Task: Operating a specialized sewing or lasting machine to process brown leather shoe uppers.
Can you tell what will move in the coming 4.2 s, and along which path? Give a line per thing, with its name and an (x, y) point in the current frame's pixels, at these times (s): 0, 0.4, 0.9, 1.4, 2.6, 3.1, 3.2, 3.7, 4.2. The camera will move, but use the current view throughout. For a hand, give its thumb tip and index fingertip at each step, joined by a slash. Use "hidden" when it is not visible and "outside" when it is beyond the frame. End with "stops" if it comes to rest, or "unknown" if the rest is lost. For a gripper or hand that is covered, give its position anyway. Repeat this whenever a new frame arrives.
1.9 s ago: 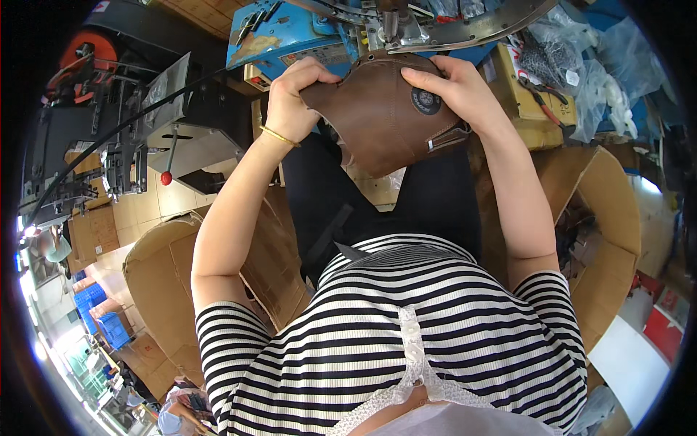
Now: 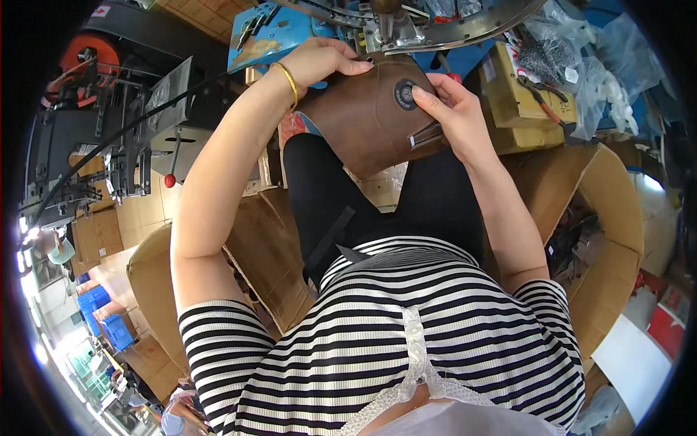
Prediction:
brown leather shoe upper: (372, 116) (356, 113) (359, 119) (351, 126) (334, 198) (346, 212) (371, 207) (420, 185) (427, 154)
left hand: (364, 66)/(358, 66) (363, 65)/(363, 66) (367, 63)/(368, 66) (347, 78)/(322, 65) (277, 219)/(294, 210) (307, 209)/(313, 187) (339, 228)/(345, 217) (373, 222)/(378, 211) (365, 126)/(362, 122)
right hand: (416, 91)/(412, 82) (396, 97)/(402, 83) (397, 87)/(399, 87) (383, 112)/(390, 99) (364, 188)/(359, 187) (364, 207)/(359, 202) (398, 203)/(388, 194) (452, 186)/(445, 175) (465, 166)/(446, 148)

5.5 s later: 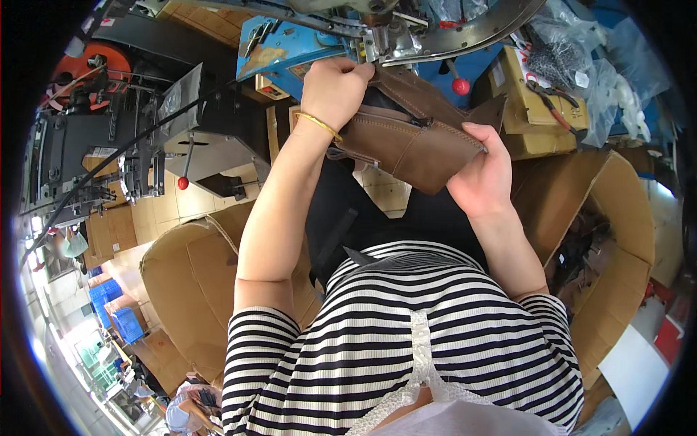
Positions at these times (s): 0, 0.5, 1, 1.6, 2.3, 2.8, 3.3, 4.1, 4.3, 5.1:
brown leather shoe upper: (408, 131) (411, 121) (405, 122) (393, 119) (395, 147) (384, 118) (384, 118) (365, 119) (365, 121) (358, 117)
left hand: (369, 65)/(362, 71) (362, 69)/(352, 78) (366, 65)/(344, 70) (349, 66)/(339, 80) (355, 98)/(339, 72) (365, 65)/(360, 65) (367, 67)/(361, 70) stops
right hand: (472, 123)/(448, 116) (468, 113)/(447, 110) (462, 110)/(444, 107) (440, 99)/(424, 102) (432, 147)/(418, 141) (417, 98)/(410, 93) (417, 92)/(410, 98) (396, 79)/(374, 80) (402, 82)/(385, 85) (374, 113)/(362, 98)

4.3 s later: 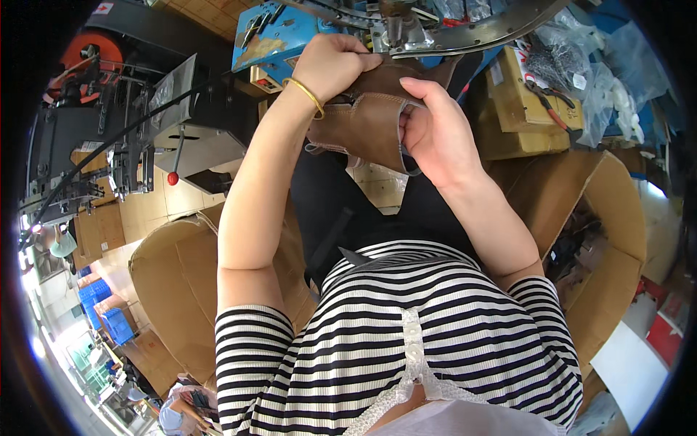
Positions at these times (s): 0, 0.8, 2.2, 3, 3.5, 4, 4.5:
brown leather shoe upper: (368, 113) (362, 108) (311, 185) hidden hidden hidden hidden
large open cardboard box: (579, 242) (579, 242) (579, 242) (579, 242) (579, 242) (578, 309) (578, 297)
left hand: (376, 57)/(366, 59) (374, 61)/(368, 59) (270, 163)/(273, 154) (269, 179)/(264, 164) (510, 232)/(509, 204) (536, 270)/(550, 230) (570, 261)/(574, 217)
right hand: (411, 75)/(392, 78) (382, 104)/(370, 89) (360, 247)/(341, 207) (541, 188)/(547, 171) (478, 318)/(478, 322) (475, 315)/(477, 309) (513, 305)/(531, 283)

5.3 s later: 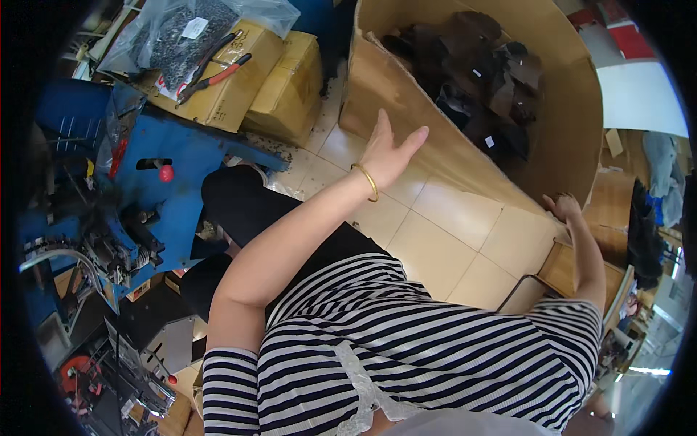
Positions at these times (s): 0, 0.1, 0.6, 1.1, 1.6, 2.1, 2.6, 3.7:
brown leather shoe upper: (495, 144) (495, 144) (495, 144) (495, 144) (495, 144) (373, 157) (373, 164) (197, 373)
large open cardboard box: (474, 98) (471, 109) (461, 131) (469, 151) (449, 159) (442, 160) (423, 150) (423, 150)
left hand: (421, 129)/(375, 111) (426, 128)/(379, 101) (352, 70)/(334, 62) (414, 174)/(378, 128) (335, 114)/(315, 91) (312, 138)/(296, 107) (303, 141)/(274, 120) (196, 345)/(203, 311)
right hand: (541, 188)/(547, 191) (531, 201)/(536, 209) (436, 229)/(434, 236) (481, 303)/(463, 271) (348, 231)/(350, 202) (384, 183)/(383, 158) (391, 150)/(387, 128) (196, 278)/(185, 298)

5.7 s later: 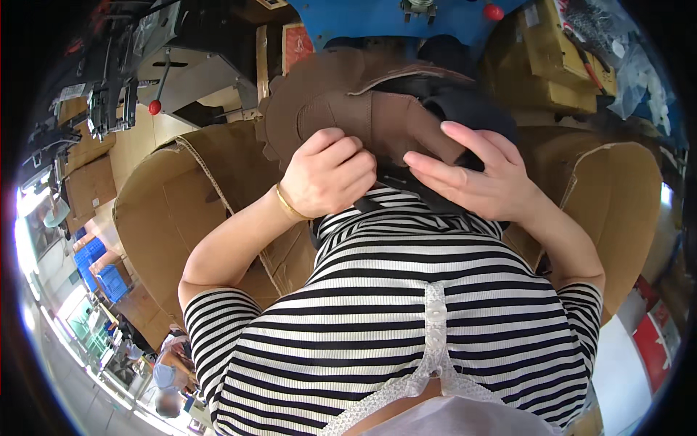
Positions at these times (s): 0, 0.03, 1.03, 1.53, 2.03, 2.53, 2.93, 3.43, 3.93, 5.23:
brown leather shoe upper: (376, 118) (374, 118) (397, 157) (442, 111) (450, 15) (449, 20) (450, 22) (441, 10) (435, 13) (413, 8)
left hand: (365, 170)/(367, 160) (365, 171)/(367, 162) (408, 146)/(402, 133) (397, 95)/(410, 45) outside outside outside outside outside outside
right hand: (441, 174)/(426, 167) (442, 175)/(425, 168) (441, 145)/(437, 115) (473, 91)/(465, 78) (501, 4)/outside (502, 8)/outside (503, 11)/outside outside outside outside

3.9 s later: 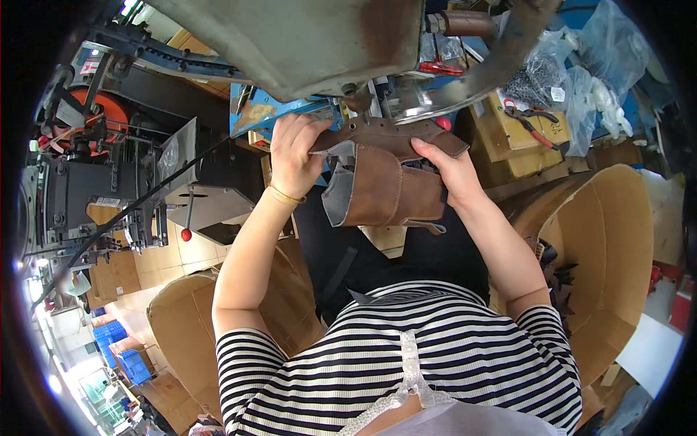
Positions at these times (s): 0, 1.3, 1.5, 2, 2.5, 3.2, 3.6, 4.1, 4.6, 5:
brown leather shoe upper: (383, 174) (368, 173) (361, 171) (366, 176) (356, 178) (358, 183) (348, 190) (349, 189) (336, 202) (324, 254)
left hand: (317, 145)/(327, 123) (299, 147)/(308, 125) (298, 146)/(302, 126) (302, 150)/(307, 130) (292, 155)/(296, 135) (288, 163)/(296, 129) (347, 131)/(349, 130) (361, 129)/(348, 134) (349, 144)/(350, 166) (284, 228)/(291, 255)
right hand: (417, 142)/(411, 131) (404, 131)/(405, 127) (397, 127)/(399, 124) (414, 132)/(406, 134) (395, 127)/(390, 129) (397, 132)/(390, 133) (385, 136)/(379, 135) (384, 132)/(376, 133) (364, 176)/(371, 161) (391, 210)/(384, 209)

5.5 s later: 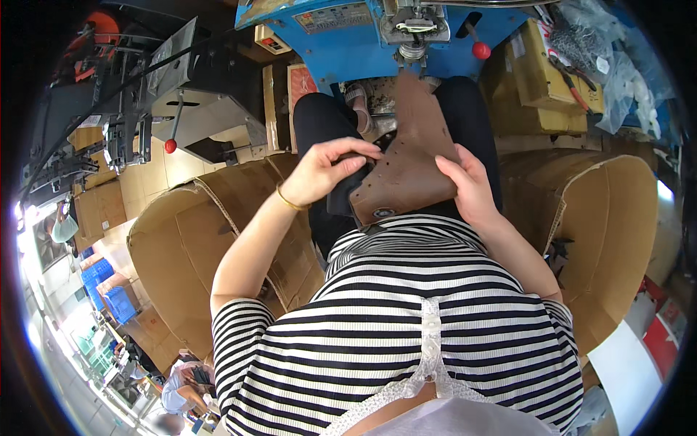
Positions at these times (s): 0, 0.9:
brown leather shoe upper: (408, 163) (424, 175)
left hand: (364, 162)/(377, 151) (380, 241)/(381, 205)

